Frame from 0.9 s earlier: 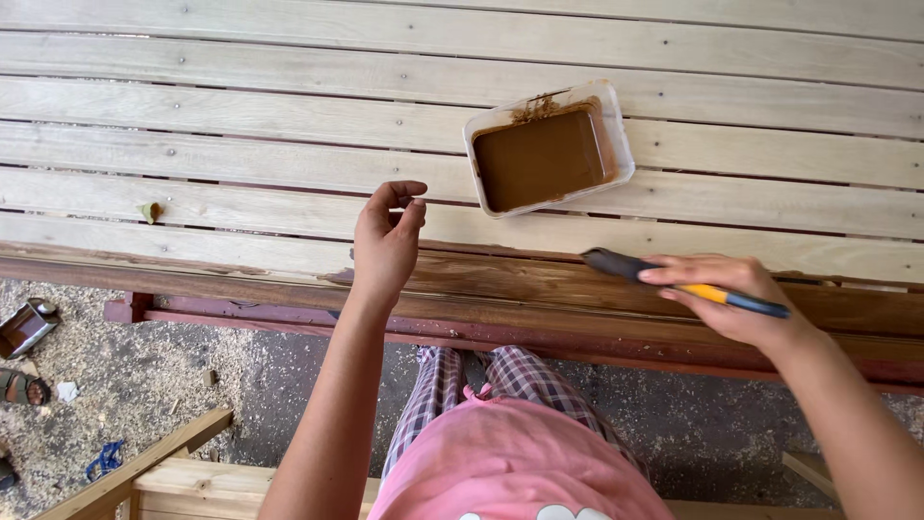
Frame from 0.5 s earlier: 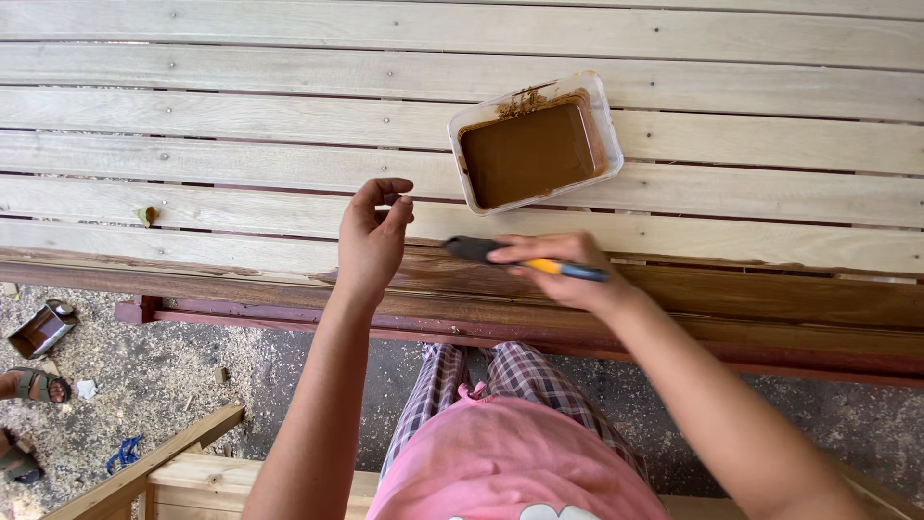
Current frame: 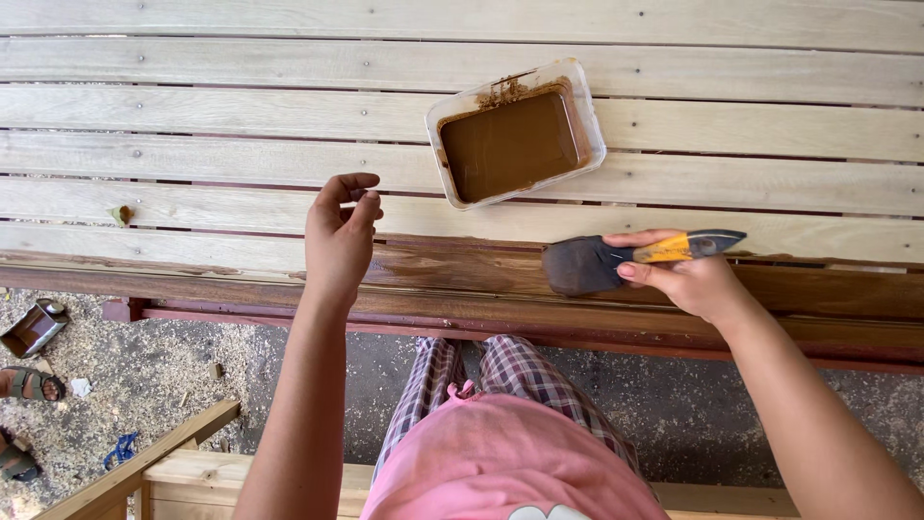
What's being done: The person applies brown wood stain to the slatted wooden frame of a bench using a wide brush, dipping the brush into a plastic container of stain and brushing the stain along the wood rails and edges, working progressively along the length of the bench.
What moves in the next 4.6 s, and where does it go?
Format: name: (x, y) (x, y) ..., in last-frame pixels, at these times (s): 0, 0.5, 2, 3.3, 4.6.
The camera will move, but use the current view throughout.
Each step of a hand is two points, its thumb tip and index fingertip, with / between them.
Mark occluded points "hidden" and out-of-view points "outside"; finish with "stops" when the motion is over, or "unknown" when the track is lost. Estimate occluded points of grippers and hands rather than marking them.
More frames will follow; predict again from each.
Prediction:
wide paintbrush with yellow and black handle: (635, 256) (443, 267) (556, 287) (775, 291) (245, 268)
clear plastic container of brown stain: (515, 134) (515, 134) (514, 140) (544, 168) (302, 154)
left hand: (374, 195)/(377, 181) (368, 211)/(371, 198) (443, 199)/(437, 180) (460, 215)/(456, 197) (235, 196)/(237, 177)
right hand: (616, 270)/(603, 242) (444, 289)/(423, 267) (550, 306)/(536, 284) (750, 313)/(743, 286) (239, 287)/(219, 262)

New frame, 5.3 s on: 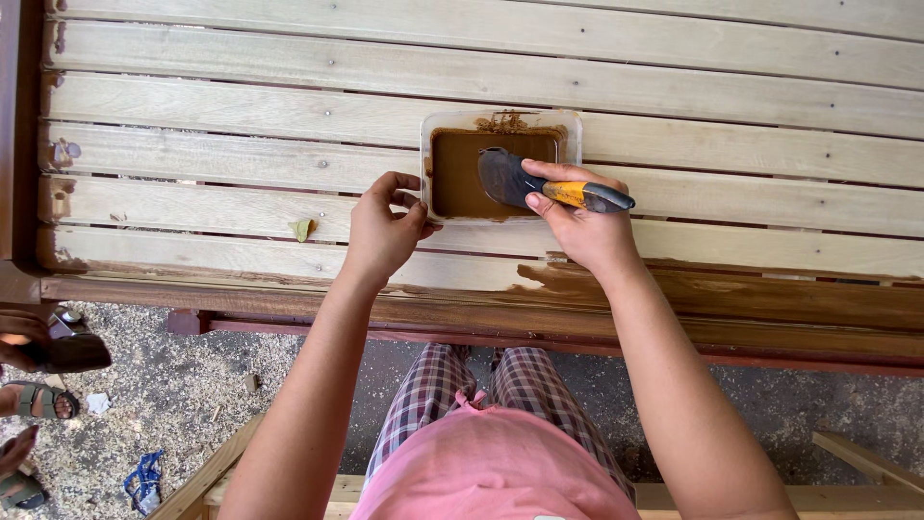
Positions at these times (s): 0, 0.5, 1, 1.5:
wide paintbrush with yellow and black handle: (549, 188) (575, 271) (520, 274) (433, 282)
clear plastic container of brown stain: (500, 166) (484, 161) stops
left hand: (421, 206)/(422, 187) (404, 202)/(405, 182) (402, 198)/(400, 179) (397, 199)/(393, 178)
right hand: (529, 195)/(529, 165) (566, 286)/(558, 258) (503, 285)/(502, 255) (433, 296)/(424, 269)

